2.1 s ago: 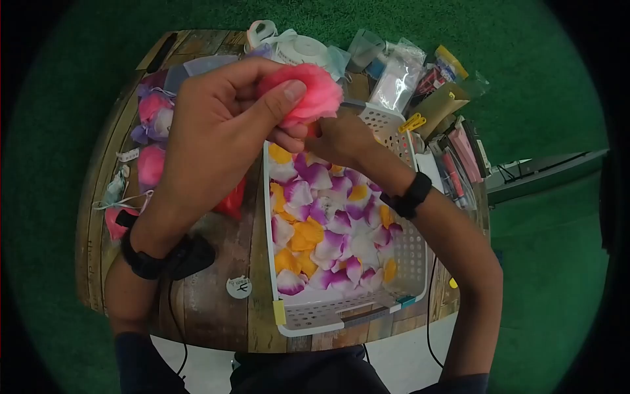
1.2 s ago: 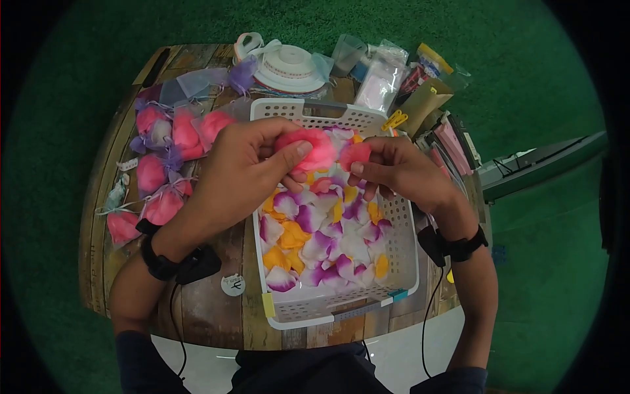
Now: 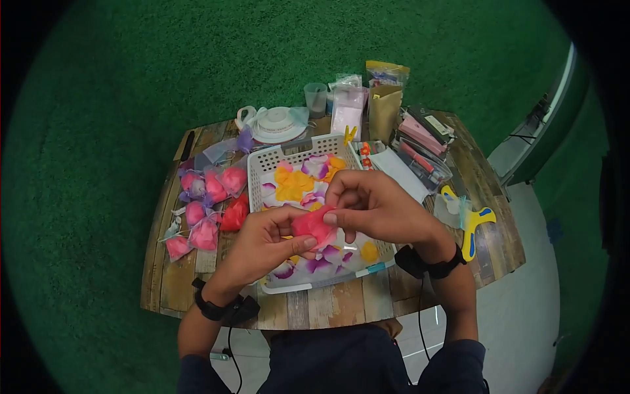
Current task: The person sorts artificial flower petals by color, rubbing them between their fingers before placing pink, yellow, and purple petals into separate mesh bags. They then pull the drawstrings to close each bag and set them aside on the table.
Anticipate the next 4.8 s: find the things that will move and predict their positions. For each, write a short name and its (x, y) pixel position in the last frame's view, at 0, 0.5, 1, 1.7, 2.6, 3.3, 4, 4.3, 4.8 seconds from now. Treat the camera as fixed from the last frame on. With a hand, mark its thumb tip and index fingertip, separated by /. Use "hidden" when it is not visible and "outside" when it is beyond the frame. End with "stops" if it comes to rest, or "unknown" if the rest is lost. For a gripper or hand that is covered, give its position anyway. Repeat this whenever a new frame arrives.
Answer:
bunch of pink petals: (314, 228) (327, 215) (324, 199) (319, 173) (315, 167) (318, 167) (320, 160) (323, 160) (338, 147)
left hand: (313, 240)/(319, 221) (328, 224)/(331, 209) (329, 211)/(331, 190) (313, 177)/(316, 170) (316, 175)/(317, 165) (314, 171)/(315, 162) (304, 157)/(311, 157) (307, 159)/(316, 159) (294, 150)/(301, 151)
right hand: (328, 222)/(334, 215) (344, 223)/(343, 215) (334, 199)/(338, 201) (341, 166)/(340, 168) (324, 167)/(335, 165) (331, 160)/(328, 160) (334, 158)/(335, 153) (331, 158)/(332, 153) (344, 145)/(343, 143)

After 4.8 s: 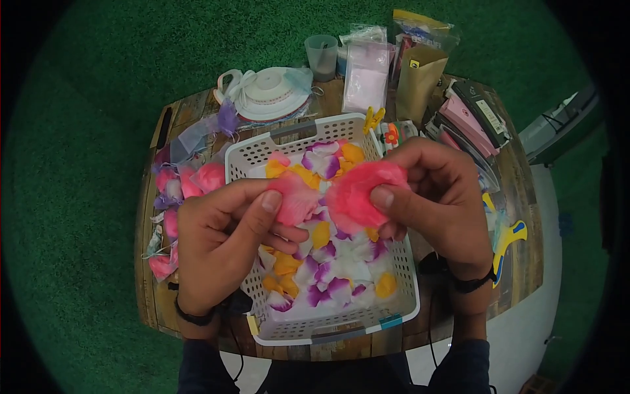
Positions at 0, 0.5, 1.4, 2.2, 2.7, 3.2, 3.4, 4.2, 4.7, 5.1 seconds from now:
bunch of pink petals: (362, 195) (345, 235) (320, 228) (322, 256) (325, 238) (331, 245) (326, 240) (323, 237) (322, 240) (327, 242)
left hand: (275, 199)/(292, 188) (318, 265)/(327, 225) (303, 238)/(299, 213) (326, 280)/(336, 246) (310, 239)/(329, 222) (307, 240)/(319, 230) (319, 250)/(330, 223) (314, 251)/(320, 211) (317, 249)/(322, 222) (315, 253)/(332, 224)
right hand: (376, 198)/(374, 185) (348, 249)/(344, 209) (384, 209)/(385, 205) (345, 261)/(346, 234) (344, 250)/(342, 221) (348, 252)/(345, 228) (348, 246)/(347, 224) (362, 240)/(360, 223) (346, 254)/(345, 221) (357, 249)/(348, 233)

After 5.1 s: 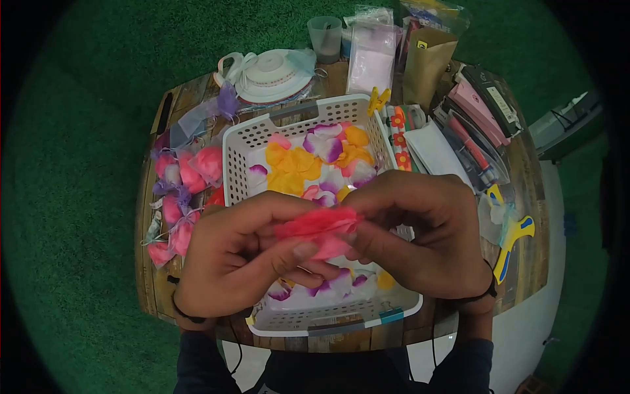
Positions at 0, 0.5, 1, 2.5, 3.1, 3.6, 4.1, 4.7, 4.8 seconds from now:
bunch of pink petals: (318, 230) (404, 153) (484, 130) (463, 92) (461, 83) (444, 92) (451, 87) (479, 75) (486, 75)
pink petal: (312, 193) (313, 194) (314, 194) (462, 108) hidden hidden hidden hidden hidden
left hand: (304, 242)/(326, 210) (332, 185)/(336, 181) (307, 196)/(302, 185) (473, 112)/(460, 111) (464, 81)/(465, 74) (453, 91)/(457, 93) (405, 75)/(421, 80) (279, 147)/(283, 144) (281, 143)/(285, 141)
right hand: (352, 239)/(343, 220) (428, 161)/(421, 131) (504, 146)/(499, 112) (470, 107)/(461, 92) (477, 108)/(464, 84) (473, 105)/(452, 94) (473, 105)/(457, 93) (493, 94)/(485, 83) (499, 95)/(489, 86)

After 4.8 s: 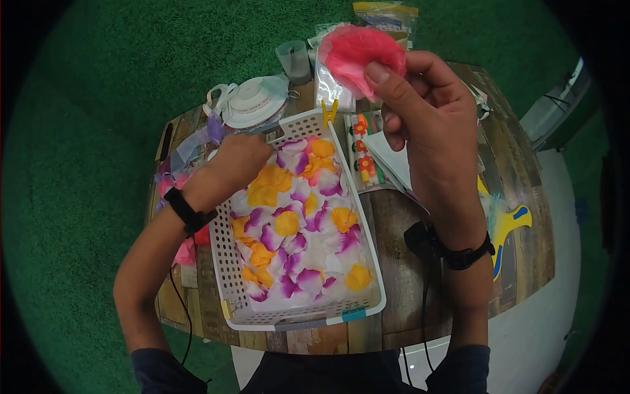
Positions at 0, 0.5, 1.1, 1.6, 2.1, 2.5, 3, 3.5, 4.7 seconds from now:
bunch of pink petals: (360, 58) (353, 74) (363, 68) (356, 70) (343, 75) (346, 78) (390, 50) (390, 50) (335, 101)
pink petal: hidden (316, 85) (359, 76) hidden hidden hidden hidden hidden hidden
left hand: (254, 161)/(258, 159) (302, 86)/(309, 94) (341, 87)/(346, 96) (343, 83)/(353, 91) (331, 81)/(339, 86) (333, 85)/(341, 93) (335, 172)/(335, 172) (304, 181)/(309, 171) (318, 149)/(312, 139)
right hand: (374, 71)/(375, 67) (361, 81)/(363, 84) (373, 76)/(373, 77) (368, 88)/(366, 88) (352, 87)/(354, 86) (347, 87)/(348, 81) (400, 62)/(397, 57) (404, 63)/(400, 59) (344, 110)/(338, 104)

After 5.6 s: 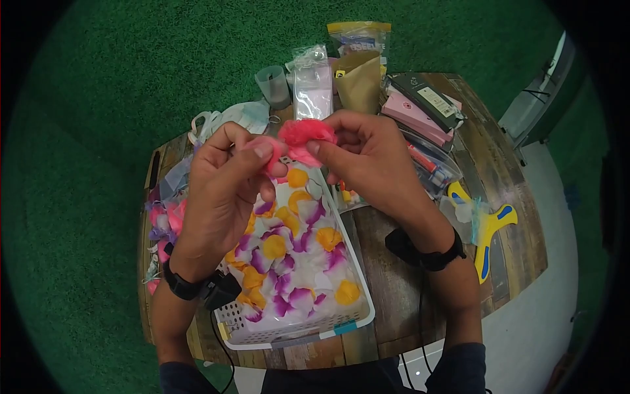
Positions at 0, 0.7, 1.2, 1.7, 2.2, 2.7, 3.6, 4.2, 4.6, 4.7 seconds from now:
bunch of pink petals: (307, 138) (306, 140) (300, 148) (294, 154) (320, 117) (323, 113) stops
pink petal: (268, 155) (308, 167) hidden hidden hidden hidden hidden hidden hidden hidden
left hand: (254, 145)/(245, 152) (301, 167)/(295, 158) (300, 145)/(288, 136) (296, 155)/(292, 149) (294, 205)/(302, 187) (292, 211)/(304, 201) (300, 196)/(303, 189) (300, 220)/(294, 209) stops
right hand: (314, 147)/(310, 143) (312, 152)/(304, 148) (309, 157)/(305, 155) (297, 162)/(295, 160) (332, 123)/(328, 117) (336, 121)/(332, 114) (336, 119)/(334, 114) (336, 123)/(331, 117) stops

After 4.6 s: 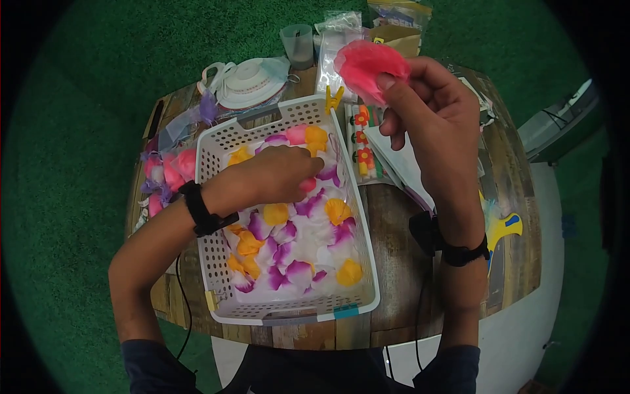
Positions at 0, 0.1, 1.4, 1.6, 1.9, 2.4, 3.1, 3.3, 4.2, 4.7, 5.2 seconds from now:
bunch of pink petals: (370, 69) (371, 70) (361, 76) (365, 70) (347, 75) (343, 79) (341, 78) (333, 78) (366, 60) (383, 52) (379, 62)
pink petal: (307, 184) (313, 180) (324, 94) (348, 90) (339, 86) hidden hidden hidden hidden hidden hidden
pink petal: (296, 134) (296, 134) (296, 134) (296, 134) (296, 134) (296, 134) (296, 134) (296, 134) (296, 134) (303, 128) (307, 102)
left hand: (306, 188)/(308, 175) (304, 187)/(308, 175) (325, 87)/(335, 94) (346, 85)/(351, 82) (343, 67)/(337, 71) (348, 92)/(349, 87) (331, 81)/(326, 72) (328, 82)/(326, 78) (291, 131)/(278, 131) (300, 135)/(289, 135) (298, 116)/(289, 117)
right hand: (386, 81)/(380, 74) (387, 83)/(381, 74) (374, 86)/(368, 81) (375, 87)/(367, 82) (364, 89)/(357, 85) (356, 93)/(347, 90) (361, 87)/(347, 84) (350, 88)/(339, 91) unknown

